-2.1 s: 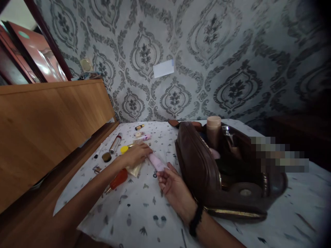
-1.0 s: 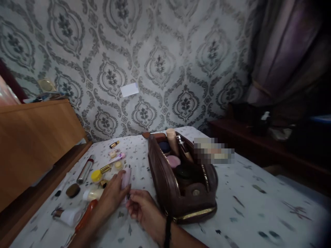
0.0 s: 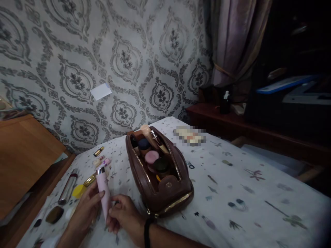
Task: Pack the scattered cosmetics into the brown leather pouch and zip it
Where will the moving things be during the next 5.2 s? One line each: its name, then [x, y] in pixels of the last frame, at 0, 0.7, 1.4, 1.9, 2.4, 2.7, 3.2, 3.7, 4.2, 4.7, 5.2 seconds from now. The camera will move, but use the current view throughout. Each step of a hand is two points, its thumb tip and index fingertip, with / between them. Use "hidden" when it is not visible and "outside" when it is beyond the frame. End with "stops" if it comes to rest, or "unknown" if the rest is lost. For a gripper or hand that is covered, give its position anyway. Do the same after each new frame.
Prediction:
pale pink tube: [104, 193] [106, 197] [101, 201] [100, 202] [98, 203] [99, 203] [103, 202] [98, 196] stops
white tube with silver pump: [45, 245] [45, 245] [45, 245] [45, 245] [45, 245] [45, 245] [45, 245] [52, 240] [48, 234] [64, 202] [84, 205]
left hand: [106, 189]/[105, 177] [111, 185]/[109, 182] [102, 190]/[107, 186] unknown
right hand: [107, 212]/[109, 200] [103, 203]/[108, 198] [99, 208]/[115, 191] [100, 209]/[115, 190] [97, 211]/[113, 191] [96, 215]/[111, 196] [103, 216]/[113, 198] [101, 215]/[111, 196] [99, 215]/[111, 195] [79, 214]/[89, 214] [88, 206]/[89, 213]

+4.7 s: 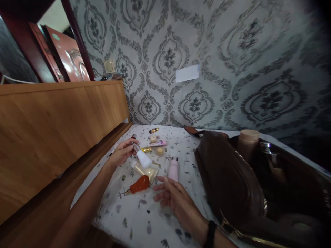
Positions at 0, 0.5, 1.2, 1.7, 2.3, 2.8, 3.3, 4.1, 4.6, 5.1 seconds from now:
white tube with silver pump: [142, 157] [154, 168] [152, 171] [153, 172] [152, 172] [148, 168] [159, 170] [154, 174] [157, 176] [175, 176]
left hand: [134, 146]/[138, 143] [147, 156]/[151, 151] [147, 155]/[152, 154] [147, 157]/[152, 155] [148, 159]/[151, 155] [145, 155]/[148, 153] [157, 175]/[162, 167] [143, 162]/[142, 157] [145, 161]/[147, 159] [163, 161]/[161, 153]
right hand: [163, 176]/[158, 178] [161, 173]/[158, 177] [161, 175]/[157, 181] [163, 176]/[158, 181] [162, 176]/[157, 181] [160, 193]/[157, 181] [166, 173]/[161, 169] [158, 183]/[158, 170] [160, 184]/[160, 172] [168, 192]/[159, 176]

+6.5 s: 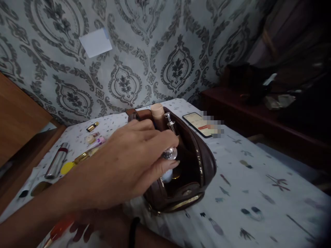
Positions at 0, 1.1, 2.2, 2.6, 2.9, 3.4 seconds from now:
white tube with silver pump: [169, 165] [174, 178] [170, 176] [169, 175] [168, 173] hidden
left hand: [179, 159]/[174, 159] [171, 184]/[168, 177] [162, 172]/[166, 170] [166, 176]/[166, 167] [164, 173]/[164, 168] [161, 168]/[163, 168]

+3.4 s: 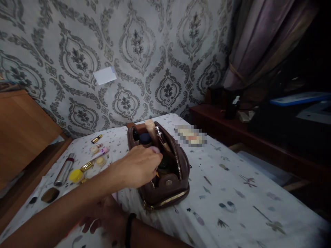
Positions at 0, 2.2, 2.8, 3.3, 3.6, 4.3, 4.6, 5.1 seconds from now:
pale pink tube: hidden [103, 185] [100, 189] [97, 189] [96, 190] [100, 186] [98, 191] [98, 191]
clear bottle with gold cap: hidden hidden [74, 188] [74, 188] [74, 188] [84, 181] [81, 182] [81, 187]
left hand: [152, 166]/[154, 167] [100, 175]/[106, 174] [62, 188]/[69, 184] [64, 189]/[72, 188] [73, 185]/[79, 183] [83, 180]/[83, 185] [81, 180]/[84, 177] [87, 186]/[88, 177]
right hand: [80, 212]/[81, 211] [80, 204]/[81, 209] [103, 189]/[107, 176] [102, 193]/[99, 185] [107, 195]/[101, 187] [107, 193]/[101, 186] [104, 192]/[101, 187] [98, 189]/[98, 194]

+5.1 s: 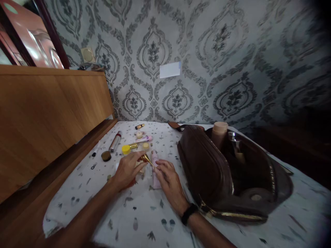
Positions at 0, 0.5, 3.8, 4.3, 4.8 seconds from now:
clear bottle with gold cap: [147, 161] [149, 162] hidden [247, 160] [247, 160]
left hand: [146, 163]/[146, 155] [144, 158]/[144, 155] [258, 161]/[245, 162] [229, 145]/[228, 153] [159, 160]/[160, 163]

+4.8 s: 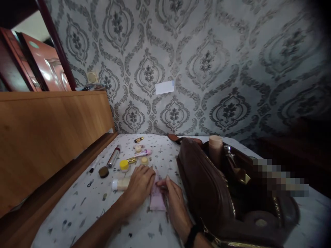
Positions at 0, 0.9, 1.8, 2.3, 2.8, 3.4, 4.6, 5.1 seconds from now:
small dark bottle with gold cap: [139, 140] [139, 140] [139, 140] [140, 139] [144, 148] [158, 175] [158, 186] [157, 188]
left hand: [155, 176]/[156, 180] [138, 163]/[137, 165] [133, 145]/[131, 143] [139, 142]/[137, 139] unknown
right hand: [166, 175]/[158, 184] [165, 176]/[158, 185] [167, 175]/[158, 185] [167, 177]/[159, 185] [166, 178]/[159, 186] [161, 176]/[152, 180] [167, 174]/[163, 188] [165, 175]/[162, 190]

